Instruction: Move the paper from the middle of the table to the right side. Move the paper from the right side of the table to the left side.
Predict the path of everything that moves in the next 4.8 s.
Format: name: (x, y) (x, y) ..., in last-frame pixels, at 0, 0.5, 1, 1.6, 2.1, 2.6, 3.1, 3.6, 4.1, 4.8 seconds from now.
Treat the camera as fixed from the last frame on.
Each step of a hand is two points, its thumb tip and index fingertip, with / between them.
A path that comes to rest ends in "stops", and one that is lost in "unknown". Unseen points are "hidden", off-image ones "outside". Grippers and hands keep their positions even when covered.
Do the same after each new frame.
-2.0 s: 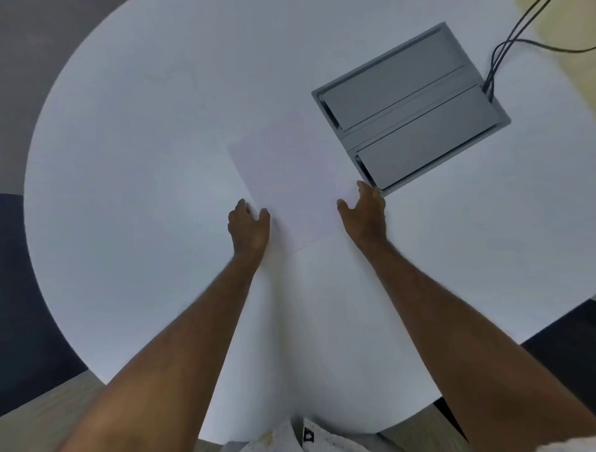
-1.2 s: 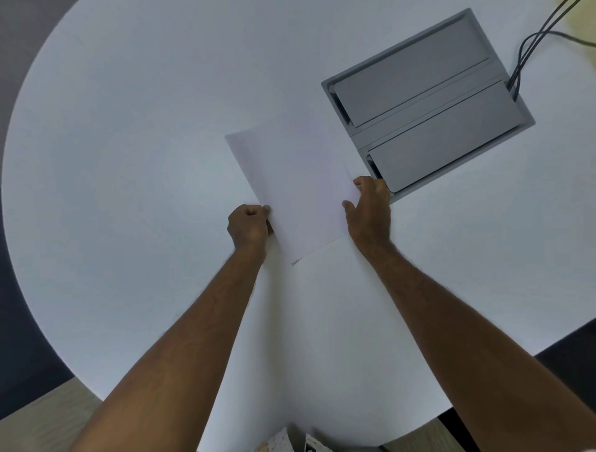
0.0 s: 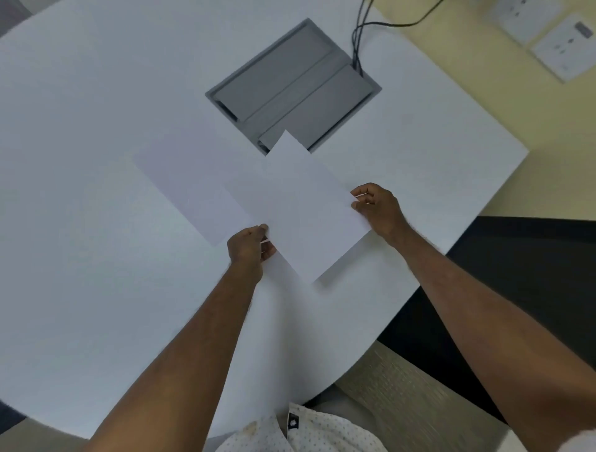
white paper sheet: (298, 205) (353, 225) (370, 228) (375, 220) stops
white paper sheet: (197, 177) (197, 177) (197, 177) (197, 177) (197, 177) (197, 177) (197, 177) (207, 173) (201, 167) (200, 216)
left hand: (266, 229)/(266, 232) (333, 244)/(334, 249) (350, 251)/(336, 226) (355, 250)/(342, 226) (354, 248)/(339, 224) (259, 230)/(237, 214) (199, 205)/(170, 195) (209, 216)/(180, 196) (199, 209)/(173, 194) (154, 248)/(161, 244)
right hand: (355, 207)/(353, 199) (387, 236)/(396, 217) (394, 240)/(405, 214) (397, 239)/(407, 214) (396, 236)/(406, 212) (324, 207)/(329, 192) (254, 179)/(265, 161) (246, 177)/(254, 164) (251, 168)/(254, 168) (257, 234)/(260, 233)

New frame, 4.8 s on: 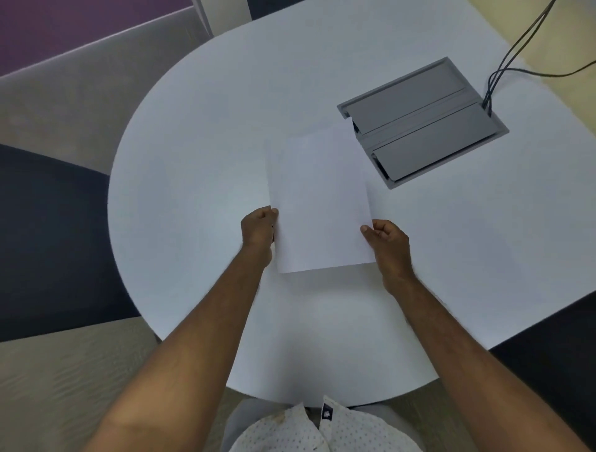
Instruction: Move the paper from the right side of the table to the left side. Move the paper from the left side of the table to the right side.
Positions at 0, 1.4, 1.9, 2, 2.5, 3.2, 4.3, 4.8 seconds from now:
white paper sheet: (319, 199) (198, 215) (197, 210) stops
white paper sheet: hidden (300, 172) (300, 172) (300, 172) (300, 172) (300, 172) (320, 166) (329, 178)
left hand: (276, 213)/(280, 212) (173, 184)/(180, 184) (166, 215)/(165, 197) (166, 217)/(165, 197) (166, 216)/(166, 197) (227, 212)/(226, 193) (321, 205)/(302, 179) (323, 218)/(312, 190)
right hand: (363, 228)/(365, 228) (201, 246)/(223, 224) (197, 240)/(223, 222) (198, 240)/(223, 222) (199, 238)/(223, 219) (267, 235)/(281, 221) (351, 184)/(373, 179) (357, 183)/(367, 186)

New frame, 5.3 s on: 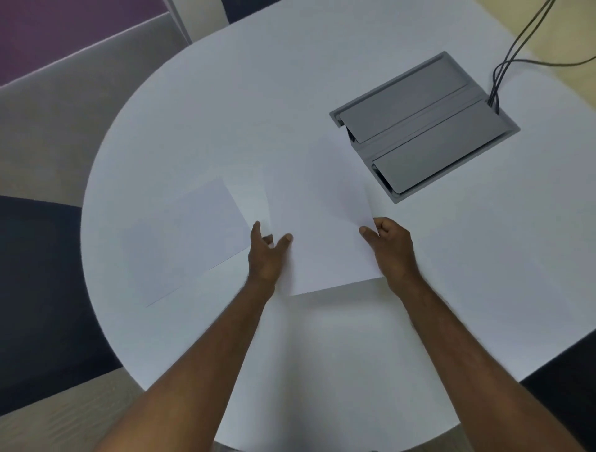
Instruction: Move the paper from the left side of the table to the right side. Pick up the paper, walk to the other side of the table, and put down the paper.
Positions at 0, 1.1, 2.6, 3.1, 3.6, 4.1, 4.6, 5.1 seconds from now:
white paper sheet: (321, 216) outside outside outside outside outside outside (314, 6)
left hand: (287, 236)/(264, 225) outside outside outside outside outside outside outside
right hand: (360, 230)/(358, 230) outside outside outside outside outside outside (285, 19)/(301, 32)

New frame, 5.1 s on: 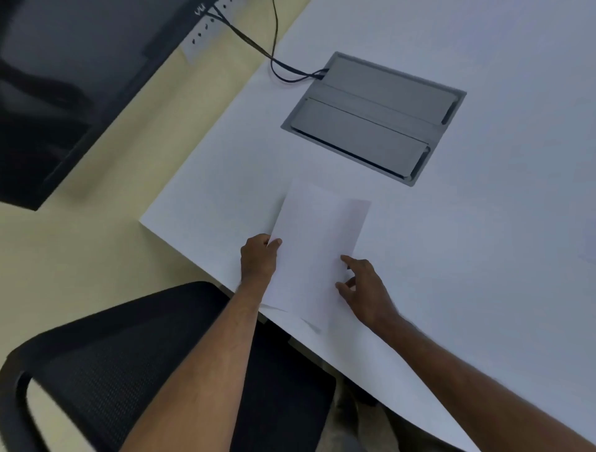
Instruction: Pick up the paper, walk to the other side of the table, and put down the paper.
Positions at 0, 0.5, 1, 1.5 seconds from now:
left hand: (278, 242)/(265, 252) (277, 229)/(266, 220) (273, 242)/(271, 224) (272, 244)/(270, 225)
right hand: (339, 284)/(343, 257) (322, 287)/(338, 259) (314, 280)/(334, 254) (314, 279)/(334, 252)

